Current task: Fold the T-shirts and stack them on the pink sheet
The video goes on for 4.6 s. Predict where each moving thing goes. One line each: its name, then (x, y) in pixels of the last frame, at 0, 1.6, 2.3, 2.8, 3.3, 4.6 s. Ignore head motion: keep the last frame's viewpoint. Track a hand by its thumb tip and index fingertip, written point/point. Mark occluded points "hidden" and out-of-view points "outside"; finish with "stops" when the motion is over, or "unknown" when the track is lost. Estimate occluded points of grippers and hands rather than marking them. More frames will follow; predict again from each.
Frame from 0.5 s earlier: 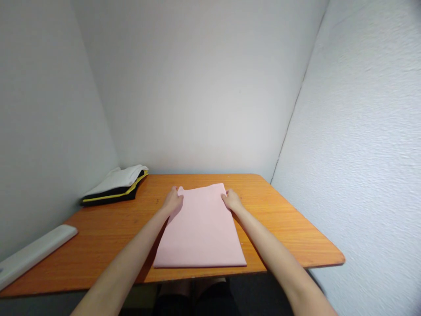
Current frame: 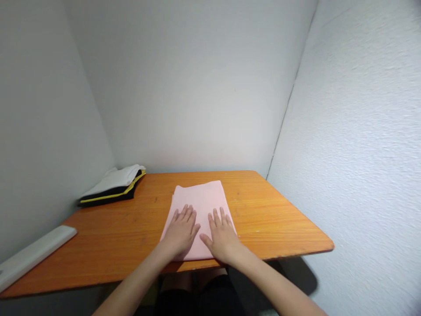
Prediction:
pink T-shirt: (200, 215) (198, 244) (273, 221) (282, 213) stops
right hand: (201, 234)/(209, 215) (247, 266)/(248, 277) (319, 223)/(318, 224) outside unknown

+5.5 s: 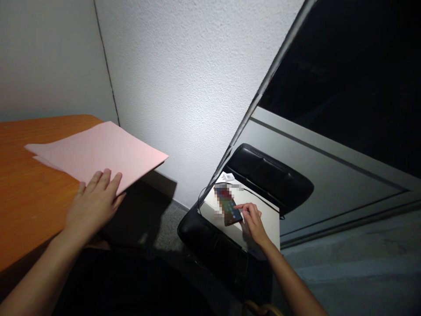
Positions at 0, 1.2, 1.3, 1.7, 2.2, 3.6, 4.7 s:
right hand: (245, 212)/(243, 215) (241, 204)/(239, 208) (242, 205)/(239, 208) (245, 200)/(248, 205) (244, 199)/(247, 204) (123, 160)/(121, 153) unknown

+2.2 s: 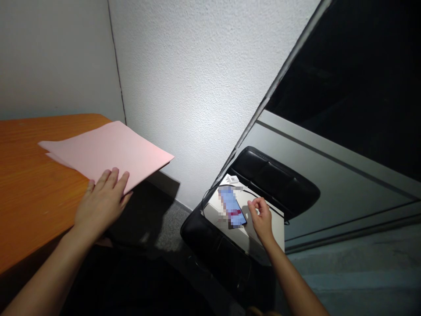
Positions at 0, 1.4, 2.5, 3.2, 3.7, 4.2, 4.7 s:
right hand: (250, 203)/(252, 208) (132, 159)/(130, 153) unknown

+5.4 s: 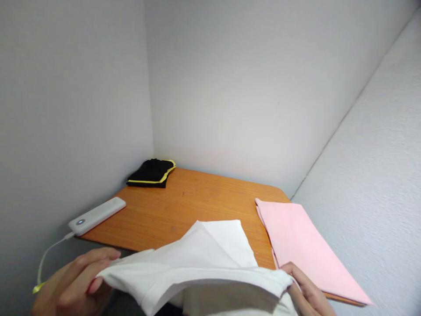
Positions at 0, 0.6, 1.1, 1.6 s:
white T-shirt: (201, 268) (206, 239) (209, 218) (207, 223)

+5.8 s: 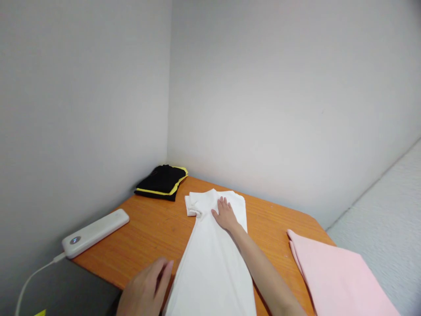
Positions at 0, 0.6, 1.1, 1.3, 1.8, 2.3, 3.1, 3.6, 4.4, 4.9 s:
white T-shirt: (212, 255) (214, 247) (213, 247) (212, 247) (218, 247) (216, 252) (218, 268) (218, 268) (218, 268) (217, 300)
left hand: (167, 268)/(169, 274) (196, 213)/(193, 215) unknown
right hand: (214, 211)/(220, 201) (210, 211)/(219, 201) (210, 211)/(220, 200) (207, 215)/(219, 201) (201, 221)/(213, 201) (203, 222)/(210, 208) outside/(180, 273) (233, 292)/(240, 257) outside outside

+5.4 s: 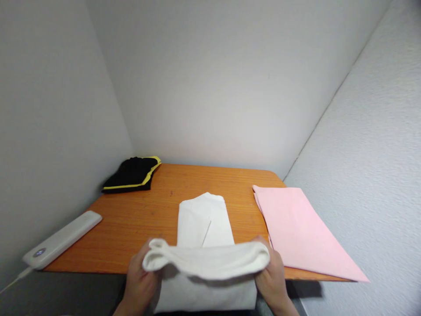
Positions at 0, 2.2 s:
white T-shirt: (205, 255) (203, 218)
right hand: (251, 247)/(248, 257) (206, 247)/(209, 224)

